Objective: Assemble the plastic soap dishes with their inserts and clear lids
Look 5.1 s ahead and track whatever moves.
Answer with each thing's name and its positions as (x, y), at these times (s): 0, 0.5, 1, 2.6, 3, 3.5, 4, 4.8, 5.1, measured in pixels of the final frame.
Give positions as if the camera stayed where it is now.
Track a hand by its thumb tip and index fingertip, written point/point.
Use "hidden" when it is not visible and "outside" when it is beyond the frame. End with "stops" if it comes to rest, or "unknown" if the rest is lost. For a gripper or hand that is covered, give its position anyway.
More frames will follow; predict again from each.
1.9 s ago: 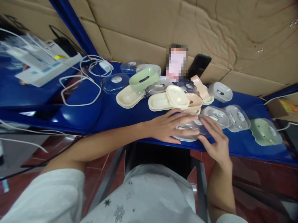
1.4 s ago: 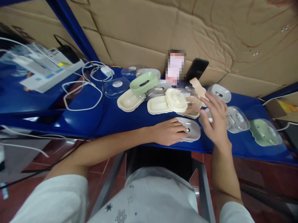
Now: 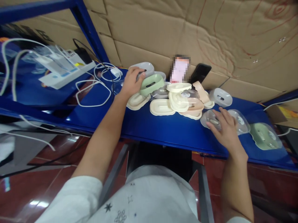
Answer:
clear plastic lid: (212, 118) (214, 120) (213, 111) stops
gray slotted insert: (211, 120) (211, 124) (210, 125) (222, 123) stops
cream soap dish base: hidden hidden (202, 130) (209, 132) stops
gray slotted insert: (239, 125) (239, 125) (239, 125) (236, 115) (231, 109) (235, 113) stops
clear plastic lid: (270, 135) (270, 135) (270, 135) (270, 135) (270, 135) (261, 129) (229, 83) (219, 91) (219, 91)
green slotted insert: (264, 136) (264, 136) (264, 136) (264, 136) (264, 136) (257, 131) (222, 90) (207, 97) (209, 95)
left hand: (143, 75)/(144, 70) (145, 74)/(144, 73) (138, 74)/(140, 70) (167, 87)/(166, 88) stops
right hand: (207, 122)/(210, 110) (213, 123)/(216, 113) (208, 132)/(208, 124) (234, 122)/(232, 119) (241, 118)/(237, 112) (255, 132)/(267, 125) (225, 101)/(233, 80) (206, 107)/(202, 93) (213, 100)/(204, 96)

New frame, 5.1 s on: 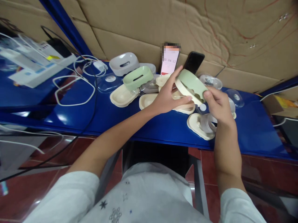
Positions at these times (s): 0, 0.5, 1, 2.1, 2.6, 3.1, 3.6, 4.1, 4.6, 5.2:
clear plastic lid: (177, 89) (177, 89) (177, 89) (177, 89) (178, 88) (178, 113) (169, 125) (169, 125) (172, 121) (184, 135)
gray slotted insert: (208, 124) (208, 124) (220, 122) (171, 125) (170, 128) (168, 128) (169, 130) (168, 129) (173, 127) (186, 140)
cream soap dish base: (198, 127) (198, 127) (198, 127) (198, 127) (198, 127) (198, 127) (198, 127) (198, 127) (198, 127) (222, 136)
green slotted insert: (193, 85) (203, 86) (206, 99) stops
cream soap dish base: (187, 94) (179, 120) (170, 121) hidden (172, 137) (169, 137) hidden hidden hidden hidden
left hand: (192, 97)/(186, 67) (182, 133)/(185, 116) (161, 131)/(164, 125) (165, 140)/(169, 129) (165, 139)/(167, 131) (163, 138)/(163, 119) (162, 138)/(165, 121) (162, 137)/(163, 123) (139, 96)/(135, 90) (177, 144)/(181, 134)
right hand: (204, 92)/(195, 88) (211, 87)/(207, 81) (237, 126)/(235, 118) (170, 140)/(162, 133) (182, 100)/(183, 87) (187, 126)/(186, 112) (176, 139)/(175, 128) (176, 139)/(174, 129) (178, 135)/(177, 123) (220, 147)/(220, 141)

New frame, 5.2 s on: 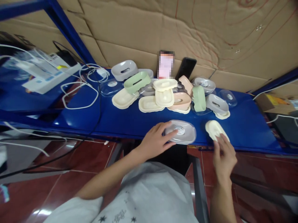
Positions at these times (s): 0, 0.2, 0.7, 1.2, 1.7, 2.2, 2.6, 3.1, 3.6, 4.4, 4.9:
clear plastic lid: (180, 131) (206, 132) (219, 129) (233, 126) stops
clear plastic lid: (202, 111) (202, 111) (202, 111) (202, 111) (202, 111) (202, 111) (202, 111) (201, 113) (201, 115) (190, 105) (162, 125)
gray slotted insert: (180, 134) (206, 135) (225, 127) stops
cream soap dish base: (217, 132) (234, 135) (236, 124) (163, 127) (158, 128) (160, 134) (161, 137) (161, 137) (160, 137) (161, 137) hidden
green slotted insert: (199, 98) (199, 98) (199, 98) (199, 98) (199, 98) (199, 98) (198, 94) (193, 99) (199, 119) stops
pink slotted insert: (181, 101) (181, 101) (181, 101) (180, 100) (167, 117) (159, 124) (160, 126) stops
left hand: (174, 141)/(178, 131) (198, 141)/(204, 132) (185, 130)/(191, 119) (155, 136)/(157, 135) (154, 135)/(156, 122) (154, 135)/(157, 129) (154, 136)/(156, 131) (153, 136)/(156, 131) (153, 136)/(155, 131) (153, 136)/(156, 125) (154, 136)/(156, 122)
right hand: (215, 143)/(215, 137) (232, 148)/(235, 142) (224, 134)/(225, 129) (180, 114)/(177, 105) (171, 131)/(166, 125) (168, 135)/(162, 127) (198, 106)/(200, 101) (200, 114)/(198, 107) (195, 113)/(193, 111) (205, 113)/(201, 118) (172, 134)/(175, 124)

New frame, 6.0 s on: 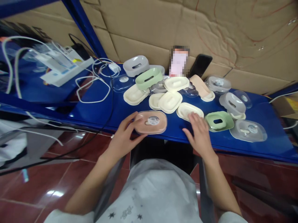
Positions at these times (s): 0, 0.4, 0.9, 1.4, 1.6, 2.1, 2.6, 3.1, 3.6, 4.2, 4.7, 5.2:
clear plastic lid: (151, 121) (125, 110) stops
cream soap dish base: (152, 133) (126, 121) hidden hidden hidden hidden hidden hidden hidden hidden hidden hidden
pink slotted insert: (149, 123) (124, 112) stops
cream soap dish base: (190, 112) (178, 119) (172, 122) (171, 124) (172, 125) (171, 125) (167, 130) (171, 132) (170, 132) hidden hidden hidden
pink slotted insert: (200, 86) (200, 86) (200, 86) (200, 86) (200, 86) (197, 83) (171, 120) (169, 122) (167, 122) (167, 124) (166, 124) (177, 122)
clear plastic lid: (190, 90) (190, 90) (190, 90) (190, 96) (190, 98) (195, 102) (195, 102) (194, 103) (194, 103) (170, 121) (169, 121) (179, 120)
left hand: (145, 133)/(143, 120) (124, 124)/(116, 110) (168, 134)/(170, 129) (165, 133)/(167, 131) (165, 133)/(166, 131) (164, 133)/(167, 129) (164, 132)/(169, 123) (163, 131)/(167, 125) (162, 131)/(165, 125) (164, 132)/(162, 112) (164, 133)/(161, 118) (163, 128)/(164, 112)
right hand: (183, 131)/(186, 115) (182, 134)/(178, 125) (187, 126)/(179, 117) (185, 101)/(188, 94) (187, 103)/(187, 97) (198, 95)/(197, 89) (173, 135)/(167, 128) (185, 100)/(180, 90) (192, 110)/(195, 103) (178, 134)/(170, 125) (176, 136)/(167, 129) (183, 133)/(181, 121)

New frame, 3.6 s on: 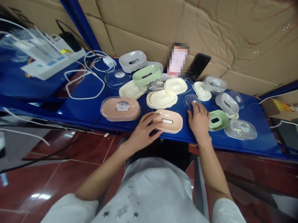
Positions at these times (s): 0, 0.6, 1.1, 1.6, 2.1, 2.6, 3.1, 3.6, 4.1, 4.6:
pink slotted insert: (168, 121) (168, 123) (166, 124) (177, 122) (197, 107) (195, 105) stops
clear plastic lid: (192, 103) (170, 120) (168, 121) (179, 120) (199, 105) (197, 103) stops
cream soap dish base: (164, 98) (164, 98) (164, 98) (164, 98) (171, 111) (168, 124) (165, 124) (164, 125) (168, 125) (166, 127)
clear plastic lid: (157, 83) (157, 83) (157, 83) (157, 83) (157, 83) (157, 83) (154, 82) (168, 112) (184, 117) (185, 118)
left hand: (160, 130)/(164, 124) (163, 131)/(161, 111) (162, 132)/(159, 117) (162, 128)/(163, 111) (164, 121)/(165, 119) (162, 133)/(162, 131) (161, 134)/(160, 132) (159, 133)/(159, 131) (159, 133)/(159, 131) (157, 134)/(157, 132)
right hand: (190, 110)/(193, 102) (176, 133)/(169, 124) (174, 135)/(166, 128) (181, 132)/(179, 120) (184, 124)/(182, 113) (183, 124)/(176, 116) (154, 88)/(149, 83) (174, 120)/(171, 114) (180, 127)/(179, 119) (150, 85)/(146, 78)

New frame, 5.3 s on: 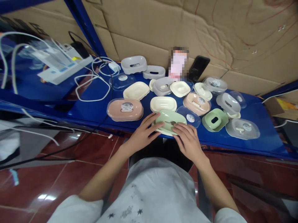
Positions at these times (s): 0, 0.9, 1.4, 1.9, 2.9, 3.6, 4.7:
clear plastic lid: (189, 117) (187, 116) (186, 115) (187, 117) (165, 124) (164, 125) (164, 127)
green slotted insert: (170, 122) (166, 124) (165, 125) (164, 125) (163, 126) stops
left hand: (158, 132)/(165, 124) (159, 134)/(164, 128) (160, 134)/(161, 130) (160, 136)/(156, 131) (160, 138)/(160, 118) (160, 137)/(158, 120) (160, 140)/(158, 123)
right hand: (175, 136)/(170, 129) (184, 132)/(184, 122) (184, 106)/(178, 101) (188, 130)/(188, 118) (173, 138)/(166, 130) (171, 138)/(164, 130) (143, 92)/(142, 91)

